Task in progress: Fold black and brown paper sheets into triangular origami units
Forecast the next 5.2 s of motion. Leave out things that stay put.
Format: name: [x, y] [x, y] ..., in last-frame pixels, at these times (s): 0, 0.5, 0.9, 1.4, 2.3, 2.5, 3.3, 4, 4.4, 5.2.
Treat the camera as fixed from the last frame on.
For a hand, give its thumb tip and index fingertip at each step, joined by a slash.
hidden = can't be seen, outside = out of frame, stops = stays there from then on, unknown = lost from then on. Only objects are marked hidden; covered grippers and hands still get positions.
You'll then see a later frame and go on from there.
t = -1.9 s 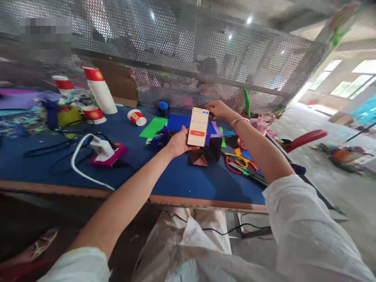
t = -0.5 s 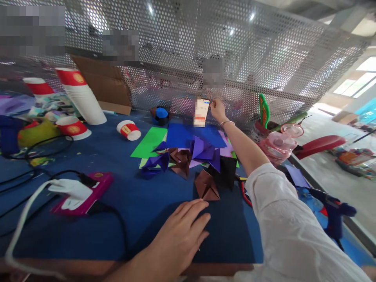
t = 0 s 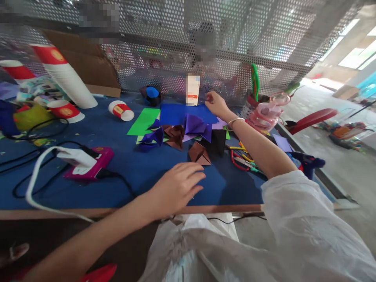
brown folded origami paper: [199, 154] [202, 154] [200, 152] [196, 151] [196, 152] [198, 150] [201, 150] [203, 154] outside [199, 145]
left hand: [201, 184]/[205, 177] [200, 155]/[201, 149] [197, 160]/[198, 146] [197, 144]/[193, 143] [202, 149]/[197, 144] [201, 146]/[196, 146] [204, 148]/[198, 149] [197, 135]/[195, 145] [200, 134]/[198, 144] [199, 149]/[194, 148]
right hand: [208, 103]/[204, 96] [228, 137]/[221, 136] [208, 148]/[203, 147] [205, 152]/[202, 145] [202, 156]/[202, 153] [206, 152]/[206, 151] [203, 154]/[205, 153] [209, 160]/[206, 153] [186, 261]/[169, 253] [206, 148]/[206, 141]

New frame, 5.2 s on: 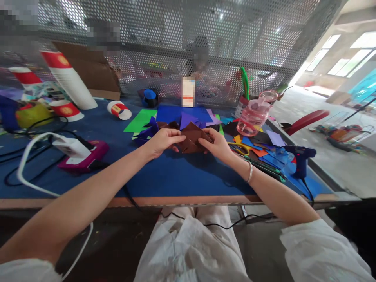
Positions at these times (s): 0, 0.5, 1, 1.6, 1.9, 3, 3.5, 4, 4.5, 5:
brown folded origami paper: [192, 139] [192, 140] [192, 139] [190, 139] [190, 141] [188, 166] [187, 162] [188, 167] stops
left hand: [191, 140]/[186, 140] [190, 141]/[189, 139] [190, 136]/[191, 138] [189, 145]/[185, 138] [188, 140]/[182, 136] [173, 171]/[183, 167] [182, 166]/[183, 166] [181, 163]/[181, 157] [173, 172]/[190, 175] [166, 180]/[188, 175]
right hand: [198, 140]/[198, 135] [198, 140]/[199, 137] [198, 141]/[199, 139] [195, 145]/[197, 141] [196, 150]/[196, 146] [204, 169]/[194, 167] [194, 168]/[199, 174] [195, 168]/[201, 169] [194, 169]/[196, 156] [194, 169]/[195, 154]

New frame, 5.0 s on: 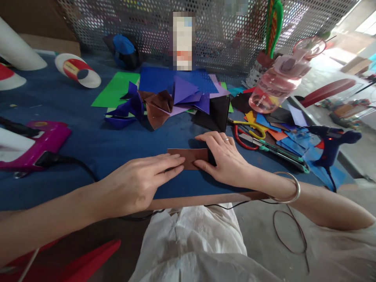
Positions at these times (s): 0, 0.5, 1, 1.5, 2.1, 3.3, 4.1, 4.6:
brown folded origami paper: [188, 158] [182, 159] [185, 158] [184, 167] [191, 164] [188, 153] [192, 140] [200, 138]
left hand: [158, 177]/[187, 170] [149, 165]/[171, 168] [188, 150]/[190, 129] [182, 157]/[177, 155] [185, 196]/[191, 166] [179, 149]/[176, 143] [192, 151]/[181, 146] [199, 150]/[194, 146]
right hand: [196, 160]/[195, 140] [194, 160]/[190, 149] [204, 153]/[195, 166] [201, 170]/[198, 171] [212, 164]/[201, 166] [200, 149]/[197, 141] [200, 144]/[207, 130] [199, 149]/[204, 127]

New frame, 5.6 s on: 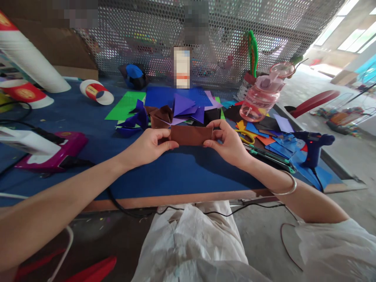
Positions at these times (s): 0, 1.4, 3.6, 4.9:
brown folded origami paper: [191, 136] [190, 134] [188, 149] [187, 150]
left hand: [184, 145]/[181, 144] [185, 153]/[184, 126] [185, 167]/[191, 162] [171, 144]/[187, 146]
right hand: [202, 144]/[207, 130] [205, 142]/[199, 138] [195, 157]/[202, 158] [202, 155]/[193, 158]

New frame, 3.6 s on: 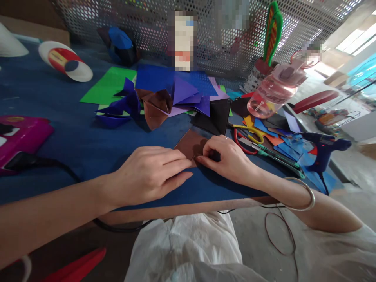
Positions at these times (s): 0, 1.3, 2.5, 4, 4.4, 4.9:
brown folded origami paper: [192, 148] [190, 149] [193, 159] stops
left hand: [190, 172]/[196, 165] [171, 141]/[190, 143] [184, 170]/[193, 178] [192, 188]/[194, 180] [183, 207]/[194, 180] [189, 212]/[194, 179]
right hand: [199, 157]/[207, 159] [208, 156]/[198, 159] [209, 167]/[196, 171] [209, 172]/[197, 177] [213, 169]/[201, 174] [211, 149]/[201, 147]

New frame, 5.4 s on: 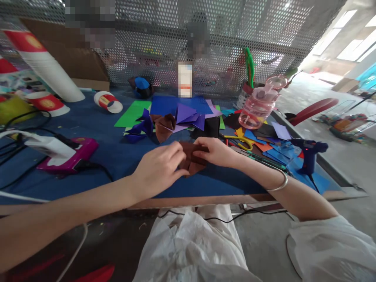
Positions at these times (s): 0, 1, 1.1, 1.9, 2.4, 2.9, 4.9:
brown folded origami paper: [192, 157] [189, 141] [188, 141] [188, 142] [191, 148] [191, 154] [197, 164]
left hand: [186, 169]/[183, 158] [188, 148]/[187, 143] [188, 149]/[187, 144] [187, 151]/[186, 147] [190, 158]/[188, 153] [189, 156]/[188, 151] [180, 167]/[189, 167]
right hand: [194, 153]/[195, 152] [209, 147]/[192, 145] [211, 146]/[193, 142] [204, 147]/[197, 151] [201, 159]/[201, 151] [197, 164]/[198, 165] [207, 165]/[203, 166]

